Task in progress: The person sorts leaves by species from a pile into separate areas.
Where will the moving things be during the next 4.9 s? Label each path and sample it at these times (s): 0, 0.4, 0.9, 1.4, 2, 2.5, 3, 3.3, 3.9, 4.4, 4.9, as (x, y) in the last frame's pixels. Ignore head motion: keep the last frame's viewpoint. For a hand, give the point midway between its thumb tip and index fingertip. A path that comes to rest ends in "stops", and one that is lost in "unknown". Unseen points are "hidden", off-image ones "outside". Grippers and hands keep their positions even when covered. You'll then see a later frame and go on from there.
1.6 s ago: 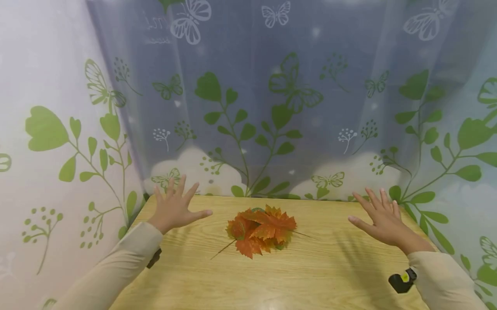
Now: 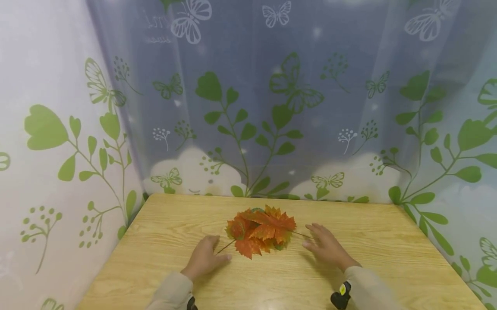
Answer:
large orange maple leaf: (273, 224) (273, 224) (273, 225) (273, 225) (272, 225) (273, 226) (273, 225) (279, 216) (321, 216) (331, 232) (334, 231)
right hand: (302, 229) (297, 231) (295, 232) (294, 230) (294, 231) (296, 232) (297, 230) (306, 225) (340, 235) (343, 251) (341, 255)

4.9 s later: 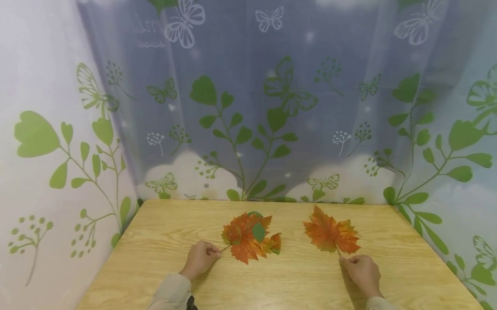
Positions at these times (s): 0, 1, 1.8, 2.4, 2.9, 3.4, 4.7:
large orange maple leaf: (331, 232) (336, 232) (336, 231) (337, 232) (337, 232) (337, 232) (345, 234)
large orange maple leaf: (245, 238) (246, 237) (247, 235) (252, 230) (261, 225) (282, 223) (312, 230)
small green leaf: (259, 232) (259, 232) (258, 224) (254, 217) (249, 219) (244, 227) (244, 227)
left hand: (223, 249) (222, 249) (222, 247) (226, 246) (233, 247) (253, 241) (314, 253)

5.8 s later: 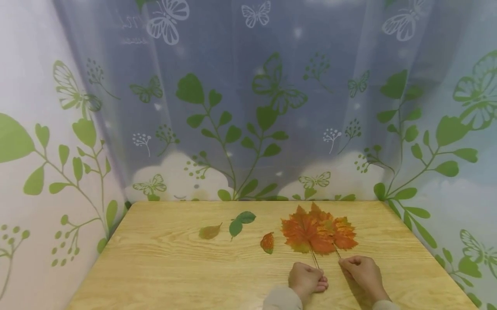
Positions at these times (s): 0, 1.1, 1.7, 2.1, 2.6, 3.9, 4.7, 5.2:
left hand: (321, 267) (324, 273) (324, 274) (325, 273) (284, 250) (203, 225) stops

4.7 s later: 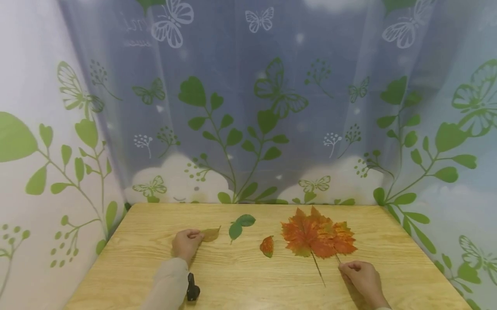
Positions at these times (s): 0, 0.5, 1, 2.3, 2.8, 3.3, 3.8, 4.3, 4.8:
small orange leaf with tan underside: (209, 234) (209, 234) (209, 234) (210, 235) (211, 236) (210, 235) (217, 237) (222, 231) (229, 237)
left hand: (204, 229) (204, 229) (204, 229) (204, 229) (205, 230) (205, 227) (212, 226) (219, 229) (225, 236)
right hand: (336, 261) (336, 261) (316, 240) (269, 243) stops

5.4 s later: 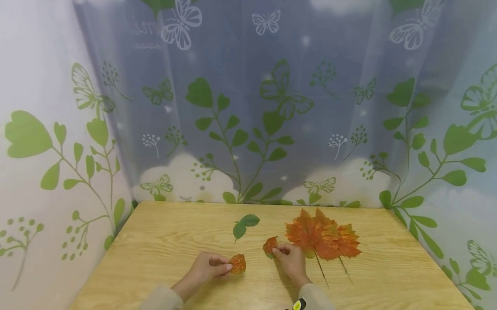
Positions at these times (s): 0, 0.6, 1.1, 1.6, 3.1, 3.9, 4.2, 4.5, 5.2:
small red-orange leaf: (270, 247) (270, 247) (270, 247) (267, 239) (247, 274) stops
left hand: (233, 260) (232, 274) (231, 275) (231, 275) (230, 275) (231, 275) (231, 275) (231, 274) (228, 252)
right hand: (273, 245) (272, 245) (273, 245) (268, 240) (250, 271) stops

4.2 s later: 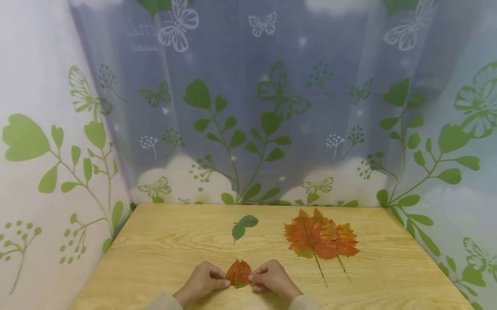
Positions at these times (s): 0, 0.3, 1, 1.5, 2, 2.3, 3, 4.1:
left hand: (231, 276) (231, 275) (227, 253) (238, 233) (238, 232) (239, 234) (237, 234) (230, 224)

